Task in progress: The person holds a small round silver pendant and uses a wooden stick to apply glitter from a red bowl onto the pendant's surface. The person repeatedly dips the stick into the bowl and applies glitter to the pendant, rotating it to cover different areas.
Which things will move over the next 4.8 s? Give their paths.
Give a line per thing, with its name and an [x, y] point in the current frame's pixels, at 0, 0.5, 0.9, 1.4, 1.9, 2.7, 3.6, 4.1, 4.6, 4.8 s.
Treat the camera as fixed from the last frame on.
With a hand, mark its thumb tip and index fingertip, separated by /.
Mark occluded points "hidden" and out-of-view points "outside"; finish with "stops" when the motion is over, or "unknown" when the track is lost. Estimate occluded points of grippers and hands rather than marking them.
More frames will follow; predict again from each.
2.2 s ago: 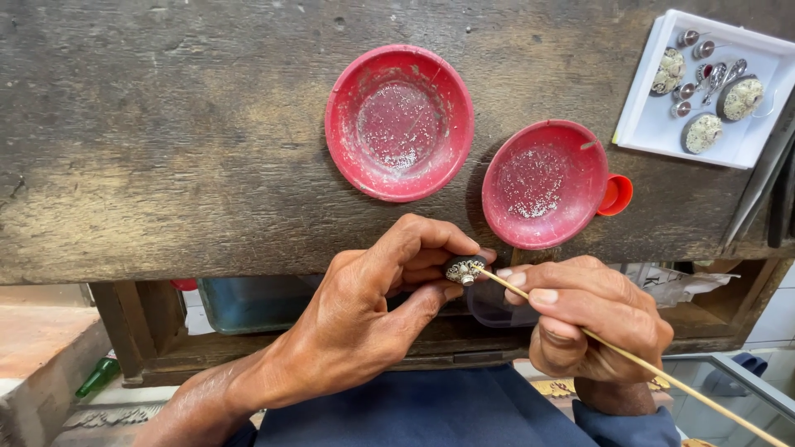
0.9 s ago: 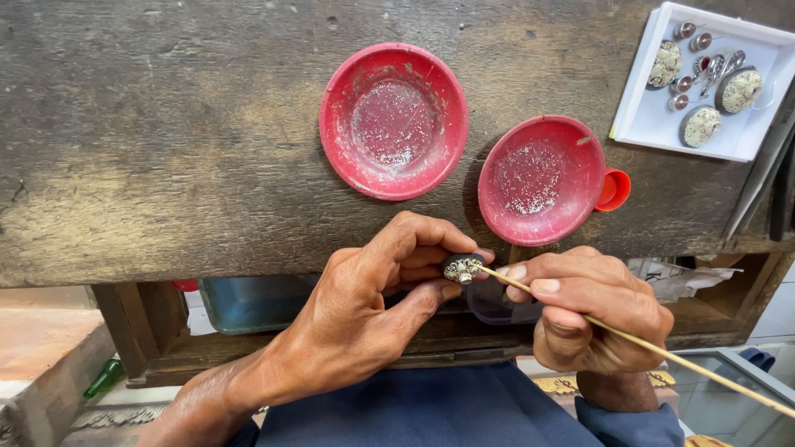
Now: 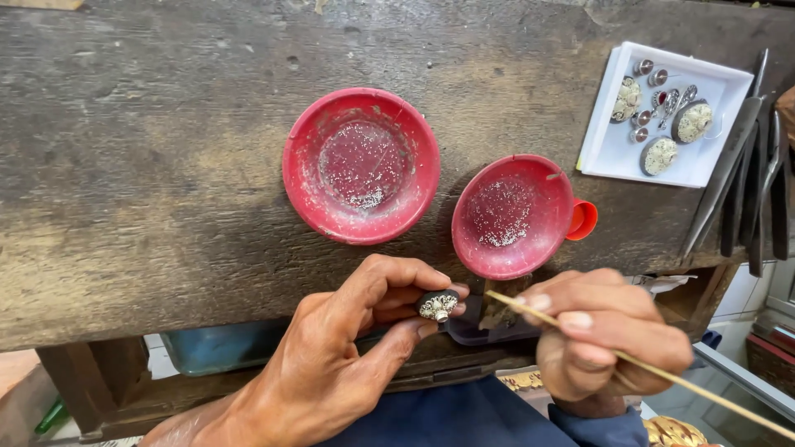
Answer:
thin wooden stick: [641, 364] [642, 308] [632, 309] [622, 321] [605, 338] [602, 336] [603, 336] [653, 325] [645, 318] [641, 314]
left hand: [419, 329]/[440, 286] [429, 322]/[431, 273] [428, 324]/[430, 274] [419, 327]/[433, 280] [413, 333]/[433, 299] [410, 335]/[433, 304] [406, 337]/[435, 303] [411, 333]/[433, 295] [410, 329]/[437, 288] [413, 328]/[437, 287]
right hand: [596, 351]/[588, 328] [586, 275]/[588, 264] [568, 271]/[571, 262] [578, 303]/[579, 289] [553, 320]/[545, 305] [549, 320]/[536, 305] [551, 323]/[542, 304] [594, 282]/[597, 271] [581, 277]/[582, 265] [576, 274]/[580, 262]

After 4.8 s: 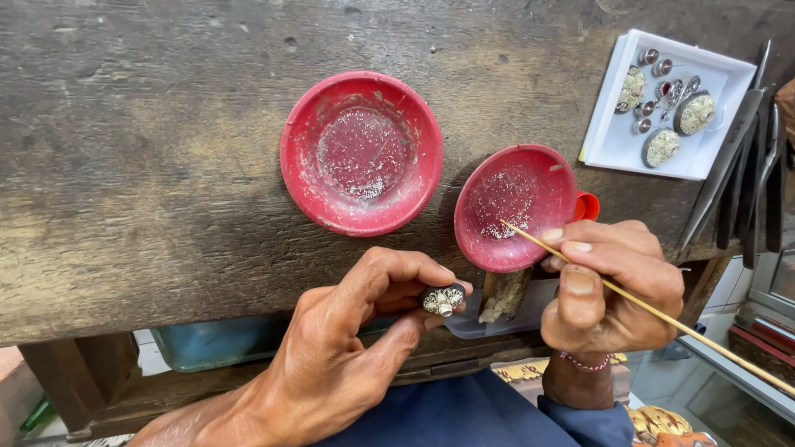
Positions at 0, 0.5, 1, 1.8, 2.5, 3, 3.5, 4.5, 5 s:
thin wooden stick: [647, 305] [646, 303] [647, 304] [615, 330] [612, 323] [610, 325] [664, 334] [744, 303] [732, 297]
left hand: [416, 320]/[442, 279] [421, 320]/[445, 276] [421, 320]/[443, 277] [415, 329]/[440, 297] [409, 332]/[441, 299] [413, 331]/[441, 300] [427, 328]/[442, 293] [442, 331]/[448, 283] [442, 327]/[441, 285]
right hand: [582, 265]/[585, 253] [584, 264]/[582, 251] [586, 263]/[582, 253] [563, 317]/[550, 302] [554, 307]/[540, 292] [557, 310]/[543, 296] [627, 320]/[606, 287] [672, 244]/[652, 235] [690, 257]/[670, 247]

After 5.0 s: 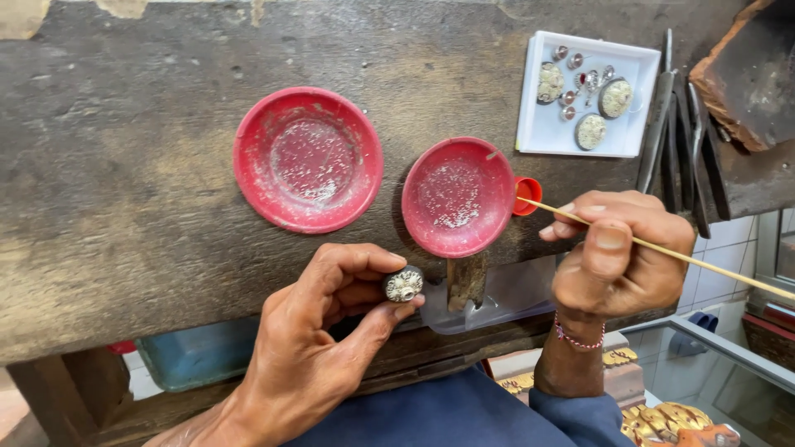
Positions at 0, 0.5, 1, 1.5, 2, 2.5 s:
thin wooden stick: [656, 248] [575, 348] [536, 367] [528, 366] [520, 369] [552, 343]
left hand: [402, 309]/[395, 268] [405, 306]/[381, 271] [396, 309]/[381, 281] stops
right hand: [612, 216]/[602, 212] [526, 331]/[521, 303] [483, 346]/[483, 318] [476, 342]/[475, 315] [471, 345]/[472, 325] [487, 319]/[477, 299]

